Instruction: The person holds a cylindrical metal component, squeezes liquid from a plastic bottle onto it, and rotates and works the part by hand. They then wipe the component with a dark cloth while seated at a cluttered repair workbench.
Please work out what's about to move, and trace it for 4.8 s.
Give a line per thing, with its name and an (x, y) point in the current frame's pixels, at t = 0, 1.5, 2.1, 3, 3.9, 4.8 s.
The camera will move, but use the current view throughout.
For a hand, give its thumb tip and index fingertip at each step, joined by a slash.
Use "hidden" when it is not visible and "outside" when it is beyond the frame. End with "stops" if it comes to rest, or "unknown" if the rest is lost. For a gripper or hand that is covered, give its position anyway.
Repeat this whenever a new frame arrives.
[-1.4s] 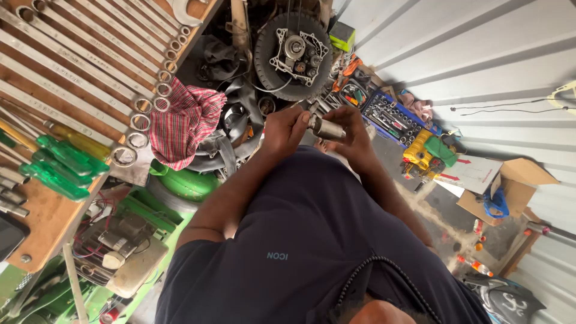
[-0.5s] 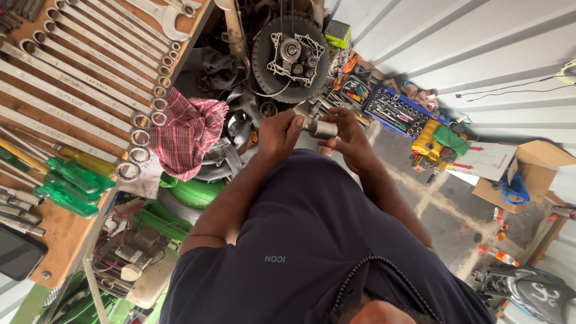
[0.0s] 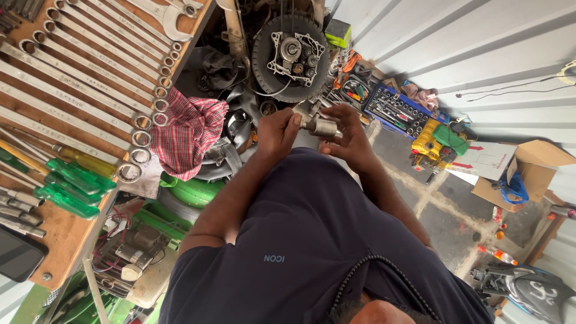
cylindrical metal sleeve: (324, 128) (329, 130) (331, 137) (333, 139) (332, 144) (337, 148)
metal shaft with lever arm: (300, 120) (316, 118) (319, 127) (316, 129) (314, 134) (300, 128)
left hand: (299, 115)/(295, 124) (326, 119)/(304, 121) (322, 119)/(303, 124) (318, 119)/(303, 127) (314, 123)/(299, 131) (293, 113)/(288, 133)
right hand: (325, 144)/(331, 112) (345, 129)/(322, 129) (336, 138)/(327, 129) (343, 137)/(336, 122) (342, 145)/(332, 132) (349, 144)/(336, 136)

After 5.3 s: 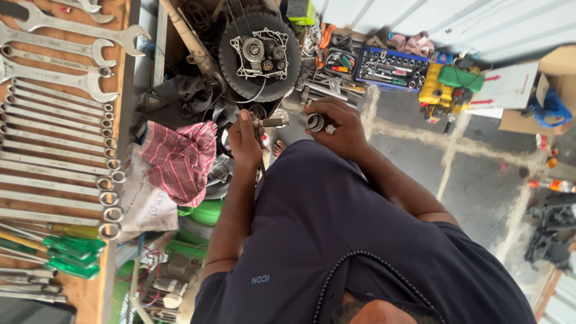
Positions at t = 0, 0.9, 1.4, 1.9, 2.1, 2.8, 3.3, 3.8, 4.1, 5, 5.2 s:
cylindrical metal sleeve: (317, 122) (319, 108) outside hidden hidden hidden hidden hidden hidden hidden hidden
metal shaft with lever arm: (261, 123) (287, 120) (277, 123) (281, 122) (274, 121) (308, 109) (315, 110) stops
plastic squeeze bottle with red cap: hidden hidden hidden hidden outside (361, 78) (356, 81) (354, 79) stops
left hand: (242, 112)/(256, 132) (267, 101)/(293, 102) (252, 109)/(274, 112) (255, 115)/(281, 117) (257, 115)/(270, 113) (290, 101)/(302, 118) (297, 101)/(311, 117) stops
right hand: (309, 132)/(308, 110) (312, 121)/(307, 103) outside outside outside (368, 85)/(367, 57) (361, 89)/(363, 59) (358, 87)/(360, 58) stops

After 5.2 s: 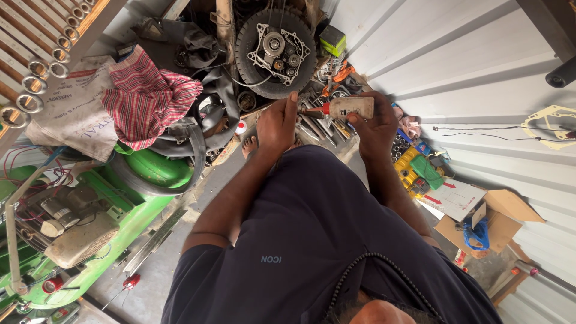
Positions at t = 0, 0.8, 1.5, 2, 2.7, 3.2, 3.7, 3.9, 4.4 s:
plastic squeeze bottle with red cap: (349, 108) (351, 108) (318, 106) (321, 105) (339, 102) (344, 101) stops
left hand: (294, 95)/(294, 119) (294, 94)/(289, 118) (301, 97)/(283, 114) stops
right hand: (349, 116)/(364, 94) (357, 112)/(364, 96) (332, 100)/(326, 107) (333, 99)/(328, 107) (349, 100)/(343, 93) (350, 104)/(355, 87) stops

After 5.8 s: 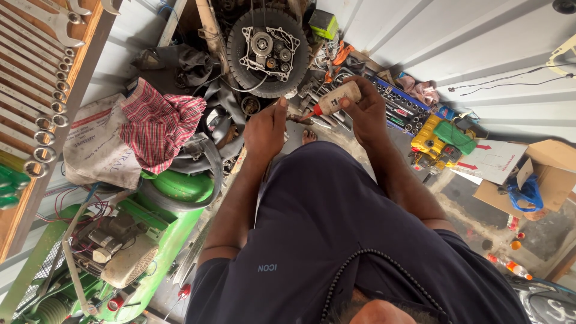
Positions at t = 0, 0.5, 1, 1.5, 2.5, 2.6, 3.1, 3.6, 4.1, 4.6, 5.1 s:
metal shaft with lever arm: (292, 118) (291, 117) (291, 116) (291, 117) (295, 116) (294, 114) (297, 108) (306, 124) (301, 134) (306, 139) (304, 141)
plastic squeeze bottle with red cap: (337, 98) (339, 100) (341, 96) (341, 97) (340, 102) (337, 105) (331, 106) (332, 107) (336, 111) (333, 114) (332, 114)
left hand: (283, 100)/(285, 123) (282, 99)/(283, 123) (282, 99)/(283, 124) (283, 99)/(283, 123) (287, 98)/(286, 122) (286, 97)/(287, 121) (288, 92)/(287, 116) (307, 111)/(292, 116) (312, 139)/(290, 124) (316, 147)/(293, 128) (311, 150)/(291, 129)
right hand: (342, 100)/(347, 81) (341, 104)/(347, 83) (346, 100)/(351, 81) (347, 99)/(352, 81) (349, 100)/(348, 87) (346, 101)/(342, 91) (344, 100)/(337, 102) (346, 100)/(338, 107) (351, 106)/(336, 99) (346, 107)/(330, 103) (345, 107)/(329, 105)

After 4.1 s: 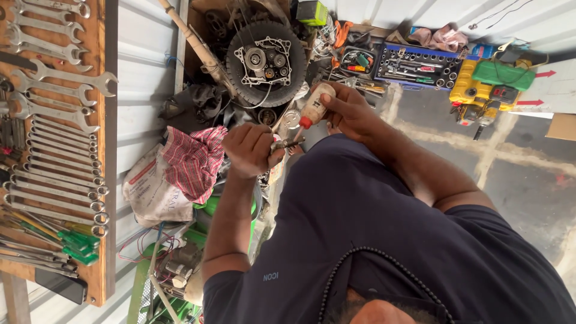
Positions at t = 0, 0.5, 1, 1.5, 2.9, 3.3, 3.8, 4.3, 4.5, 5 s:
metal shaft with lever arm: (279, 146) (284, 149) (283, 151) (277, 131) (278, 120) (277, 119) (276, 118) stops
plastic squeeze bottle with red cap: (316, 104) (315, 108) (315, 108) (328, 94) (331, 88) (331, 89) (331, 87) (330, 92) (330, 87) (324, 92)
left hand: (287, 149)/(269, 139) (293, 155)/(272, 141) (288, 160)/(270, 143) (267, 128)/(265, 133) (262, 108)/(276, 129) (261, 108)/(276, 128) (261, 107)/(275, 128) (261, 106)/(275, 127) (263, 106)/(276, 127) (257, 104)/(272, 127)
right hand: (327, 95)/(314, 92) (324, 97)/(310, 98) (324, 97)/(311, 99) (337, 92)/(327, 80) (336, 92)/(340, 68) (336, 91)/(341, 67) (337, 90)/(340, 67) (335, 93)/(337, 71) (336, 88)/(339, 67) (331, 88)/(328, 77)

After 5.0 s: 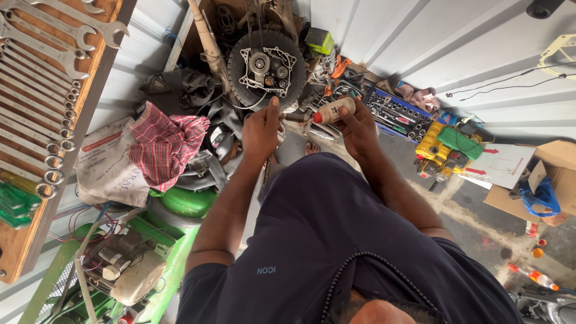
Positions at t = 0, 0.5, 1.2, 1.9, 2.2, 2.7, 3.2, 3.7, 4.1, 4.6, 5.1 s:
metal shaft with lever arm: (284, 117) (285, 116) (293, 147) (296, 157) (298, 159) (298, 161) (297, 161) (295, 151) (284, 122) (285, 119) (284, 117)
plastic squeeze bottle with red cap: (335, 111) (331, 109) (338, 118) (344, 120) (346, 121) (354, 116) (355, 116) (349, 116) (352, 95) (333, 113) (332, 116)
left hand: (275, 100)/(279, 127) (275, 101)/(277, 126) (300, 152)/(280, 140) (303, 172)/(284, 146) (305, 175)/(286, 147) (307, 178)/(285, 150) (306, 177)/(284, 150) (305, 161)/(283, 142) (274, 108)/(272, 129) (274, 102)/(279, 126) (271, 104)/(279, 127)
right hand: (344, 108)/(341, 99) (344, 105)/(336, 105) (352, 117)/(344, 104) (358, 116)/(347, 104) (359, 118)/(349, 103) (365, 121)/(360, 95) (367, 119)/(358, 95) (361, 121)/(352, 95) (364, 97)/(357, 85) (344, 109)/(338, 102) (343, 113)/(337, 108)

